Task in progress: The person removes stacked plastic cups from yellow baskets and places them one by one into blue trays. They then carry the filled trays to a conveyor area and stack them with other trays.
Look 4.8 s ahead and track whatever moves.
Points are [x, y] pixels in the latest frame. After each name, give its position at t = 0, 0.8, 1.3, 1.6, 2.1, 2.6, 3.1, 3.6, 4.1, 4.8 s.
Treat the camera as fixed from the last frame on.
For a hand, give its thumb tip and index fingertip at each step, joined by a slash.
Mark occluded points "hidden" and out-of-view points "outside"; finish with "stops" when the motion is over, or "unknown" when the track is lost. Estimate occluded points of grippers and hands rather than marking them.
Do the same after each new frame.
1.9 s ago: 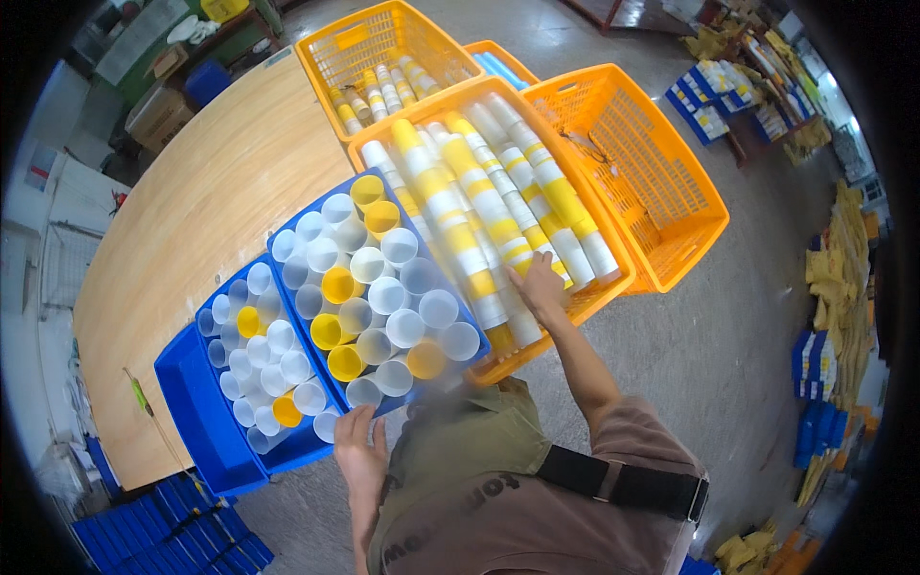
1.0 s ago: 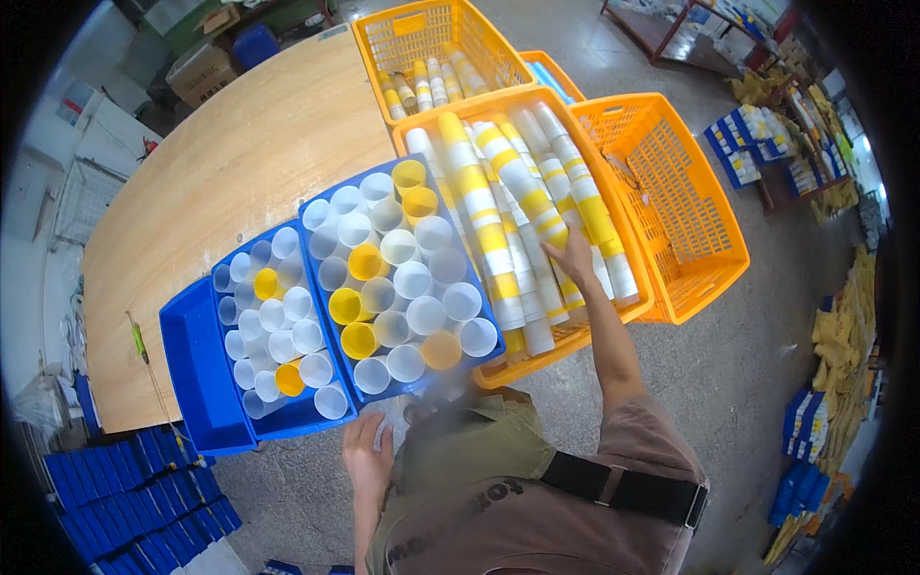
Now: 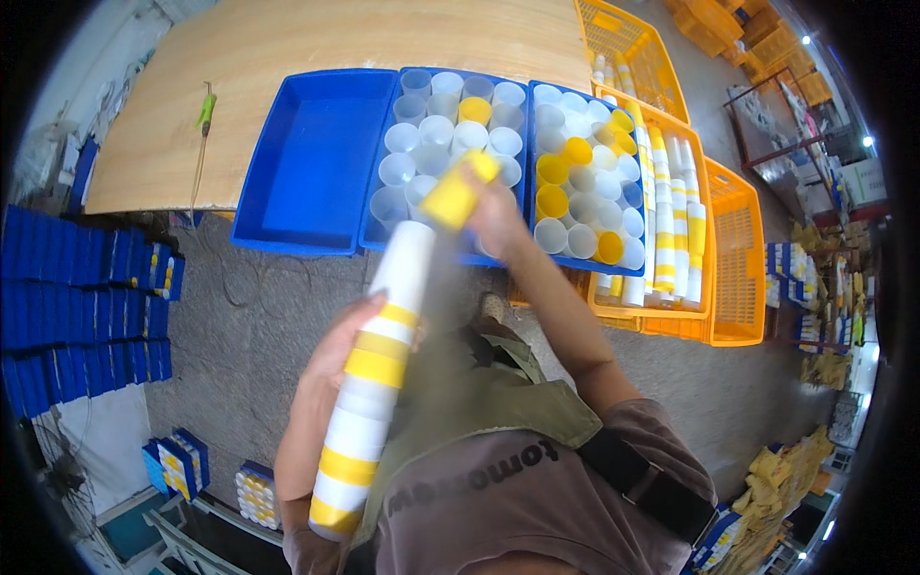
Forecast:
long stack of yellow and white cups: [371, 381] [371, 390] [397, 408] [375, 423] [374, 371] [243, 272] [265, 172] [257, 173] [248, 184] [265, 159]
yellow plastic cup: [460, 191] [462, 233] stops
yellow plastic cup: hidden hidden [368, 275] [383, 213] [397, 213] hidden hidden hidden [387, 221] [387, 221]
white plastic cup: hidden hidden hidden hidden hidden [292, 137] [356, 75] stops
translucent plastic cup: hidden hidden hidden hidden hidden hidden hidden hidden [338, 109] [287, 61]
left hand: [375, 291]/[404, 297] [323, 325]/[384, 296] [354, 341]/[392, 323] [314, 367]/[351, 331] [308, 329]/[341, 298] [235, 200]/[270, 205] [265, 131]/[295, 138] [262, 129]/[291, 145] [252, 146]/[280, 163] [271, 120]/[293, 138]
right hand: [449, 182]/[447, 176] [405, 202]/[390, 172] [391, 283]/[356, 254] [386, 222]/[378, 171] [390, 192]/[375, 161] [302, 136]/[300, 138] [315, 110]/[292, 129] [318, 103]/[305, 120] [365, 131]/[346, 123] [311, 102]/[295, 117]

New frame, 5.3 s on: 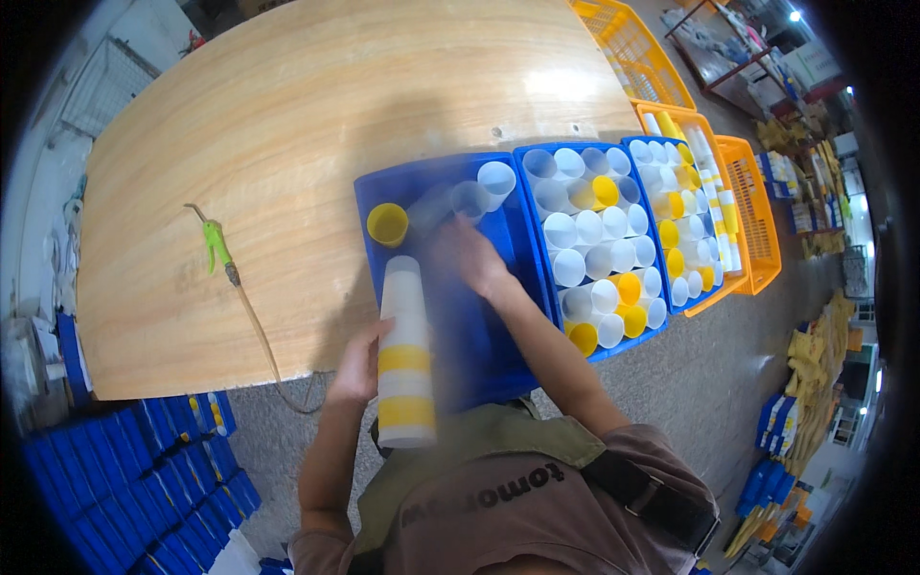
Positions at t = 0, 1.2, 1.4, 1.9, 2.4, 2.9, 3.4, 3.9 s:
long stack of yellow and white cups: [404, 352] [410, 314] [432, 322] [410, 327] [394, 339] [398, 360] [439, 332] [436, 346]
translucent plastic cup: [469, 201] [458, 181] stops
translucent plastic cup: hidden hidden [461, 235] [510, 218] stops
white plastic cup: hidden hidden hidden [448, 238] [469, 218] stops
white plastic cup: hidden hidden hidden hidden [416, 248] [427, 224] stops
yellow plastic cup: hidden hidden hidden hidden hidden [413, 276] [394, 244] [394, 244]
yellow plastic cup: hidden hidden hidden hidden hidden hidden [452, 279] [508, 247]
left hand: [386, 317]/[412, 318] [390, 286]/[429, 291] [414, 298]/[447, 303] [401, 289]/[430, 304] [398, 313]/[408, 321] [397, 358]/[403, 348] [412, 371]/[419, 319] [401, 375]/[403, 340]
right hand: [456, 223]/[436, 223] [442, 230]/[433, 229] [460, 237]/[435, 246] [446, 230]/[422, 241] [412, 239]/[403, 236] [424, 257]/[408, 265] [456, 277]/[434, 282] [458, 287]/[424, 296]

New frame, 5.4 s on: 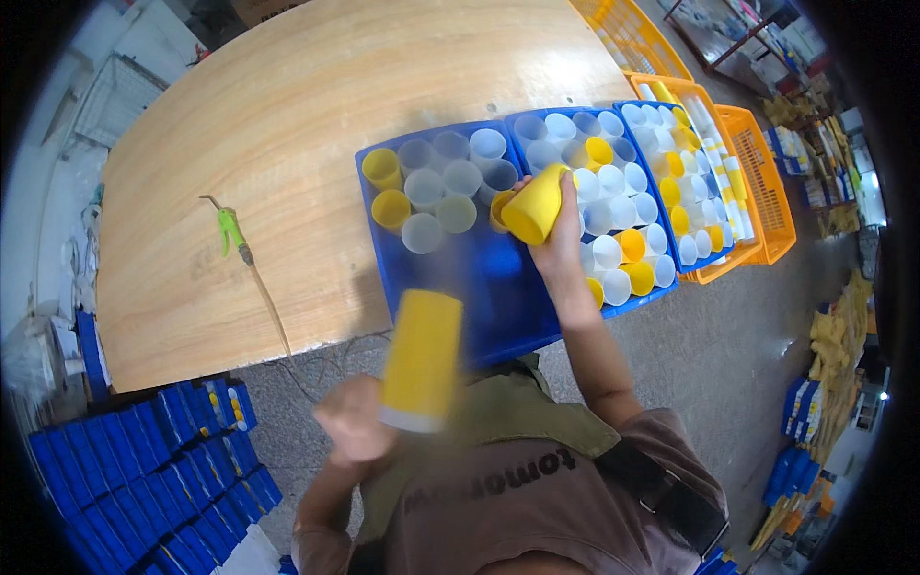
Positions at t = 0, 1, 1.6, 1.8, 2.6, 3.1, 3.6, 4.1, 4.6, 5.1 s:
short stack of yellow and white cups: hidden hidden hidden hidden [705, 224] [649, 347] [584, 305] [565, 296] [548, 389] [571, 310]
yellow plastic cup: [535, 206] [517, 243] stops
white plastic cup: hidden [461, 279] hidden hidden hidden [483, 252] stops
white plastic cup: hidden hidden hidden hidden hidden hidden [531, 395] [439, 260] [445, 264] [445, 264]
left hand: [378, 369]/[373, 380] [460, 272]/[439, 268] [604, 223]/[594, 224] [665, 257]/[660, 254] [699, 231]/[690, 206] [608, 361]/[629, 332] [477, 436]/[477, 438] [446, 276]/[425, 285] [525, 392]/[512, 388] [392, 332]/[384, 338]
right hand: [537, 179]/[496, 185] [544, 259]/[509, 269] [685, 271]/[666, 253] [732, 239]/[727, 235] [712, 241]/[706, 198] [655, 329]/[641, 311] [611, 306]/[587, 273] [574, 321]/[566, 272] [564, 395]/[542, 357] [578, 343]/[577, 279]

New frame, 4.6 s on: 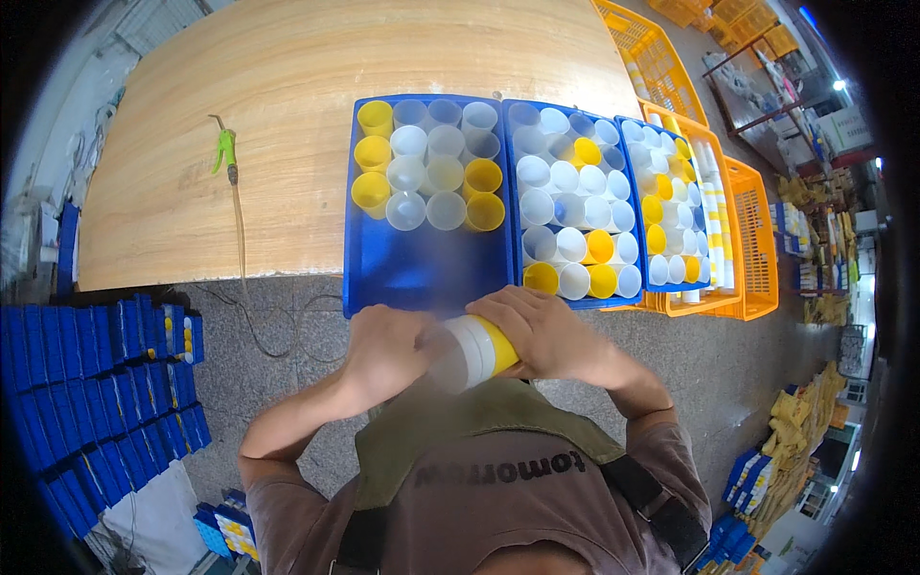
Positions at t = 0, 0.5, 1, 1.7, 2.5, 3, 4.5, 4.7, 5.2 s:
short stack of yellow and white cups: [474, 349] [517, 278] [470, 341] [480, 400] [234, 229] [248, 245] [482, 262] hidden hidden
white plastic cup: hidden [367, 268] [370, 227] stops
white plastic cup: hidden hidden hidden hidden hidden hidden [420, 280] [437, 252] hidden
left hand: [449, 344]/[439, 341] [339, 263]/[331, 270] [443, 327]/[433, 316] [452, 378]/[436, 383] [334, 395]/[329, 398] [340, 381]/[330, 385] [408, 279]/[399, 298] [432, 250]/[418, 274] [494, 235]/[479, 245]
right hand: [491, 362]/[474, 311] [518, 315]/[529, 248] [478, 362]/[469, 303] [496, 405]/[477, 354] [245, 256]/[246, 220] [248, 265]/[251, 239] [482, 292]/[494, 241] [488, 268]/[500, 223] [698, 253]/[705, 246]

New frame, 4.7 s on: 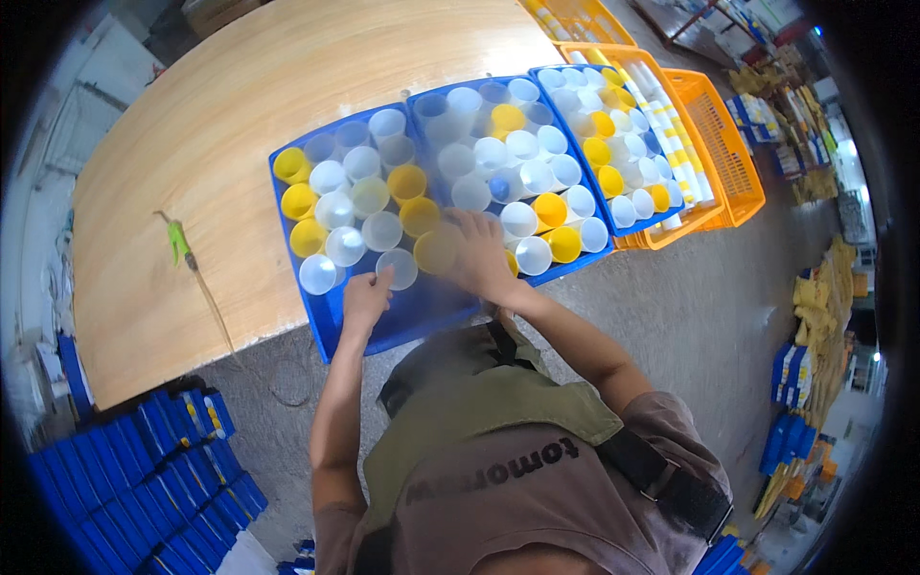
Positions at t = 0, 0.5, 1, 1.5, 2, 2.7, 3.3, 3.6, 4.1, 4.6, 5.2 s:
long stack of mostly white cups: hidden [678, 121] [649, 123] [606, 123] [327, 422] [445, 545] [393, 522] [297, 521] [277, 482] [263, 474] [256, 494]
yellow plastic cup: hidden hidden hidden hidden hidden [356, 397] [357, 282] stops
white plastic cup: hidden hidden hidden hidden hidden hidden [327, 344] [354, 333] [323, 315] stops
white plastic cup: hidden hidden hidden hidden hidden hidden hidden hidden [394, 313] [441, 293] [441, 293]
white plastic cup: hidden hidden hidden hidden hidden hidden hidden hidden hidden [370, 325] [382, 304]
left hand: [388, 270]/[384, 296] [431, 242]/[421, 256] [571, 214]/[560, 215] [467, 30]/[470, 31] [276, 310]/[322, 282] [365, 456]/[393, 429] [333, 424]/[362, 404] [255, 425]/[295, 408] [317, 390]/[343, 387] [338, 364]/[347, 357] [289, 436]/[282, 384]
right hand: [446, 270]/[440, 224] [660, 179]/[666, 170] [652, 188]/[668, 185] [665, 218]/[651, 185] [467, 370]/[442, 317] [345, 377]/[341, 396] [316, 327]/[313, 341] [337, 297]/[328, 312] [376, 342]/[371, 309] [394, 348]/[376, 314] [365, 338]/[367, 291]

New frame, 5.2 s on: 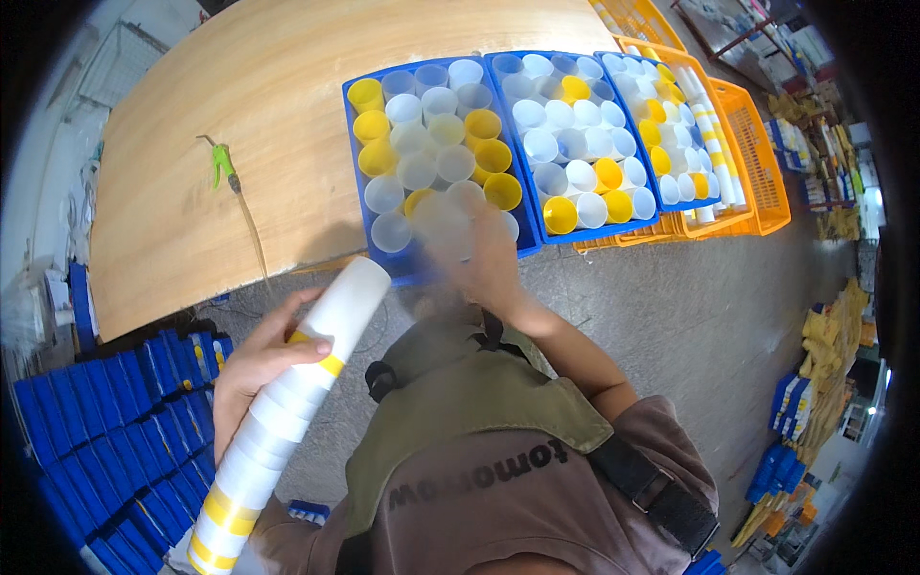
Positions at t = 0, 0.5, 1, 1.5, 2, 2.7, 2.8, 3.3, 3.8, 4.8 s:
long stack of mostly white cups: [283, 414] [280, 415] [256, 386] [444, 232] [711, 136] [697, 133] [697, 133] hidden hidden hidden
blue plastic tray: [437, 165] [437, 165] [437, 165] [437, 165] [437, 165] [501, 165] [528, 161] [560, 156] [545, 145] hidden
blue plastic tray: [663, 129] [663, 129] [663, 129] [663, 129] [663, 129] [602, 147] [608, 148] [631, 135] [653, 65] [509, 76]
white plastic cup: [448, 230] [475, 237] [475, 237] [475, 237] [475, 237] [475, 237] [475, 237] [475, 237] [475, 237] hidden
white plastic cup: hidden [370, 272] [602, 230] [602, 230] [602, 230] [602, 230] [602, 230] [602, 230] [602, 230] hidden
left hand: [335, 349]/[329, 300] [303, 361]/[322, 320] [224, 260]/[249, 263] [365, 169]/[361, 158] [334, 203]/[327, 194] [461, 187]/[438, 175] [488, 179]/[462, 170] [512, 182]/[491, 170] [508, 175]/[484, 177] [495, 143]/[493, 130]
right hand: [425, 263]/[437, 213] [385, 292]/[368, 245] [404, 246]/[411, 205] [484, 320]/[478, 264] [706, 202]/[729, 183] [663, 165]/[666, 147] [664, 154]/[664, 145] [670, 137]/[671, 137] [722, 78]/[716, 81] [535, 225]/[536, 225]

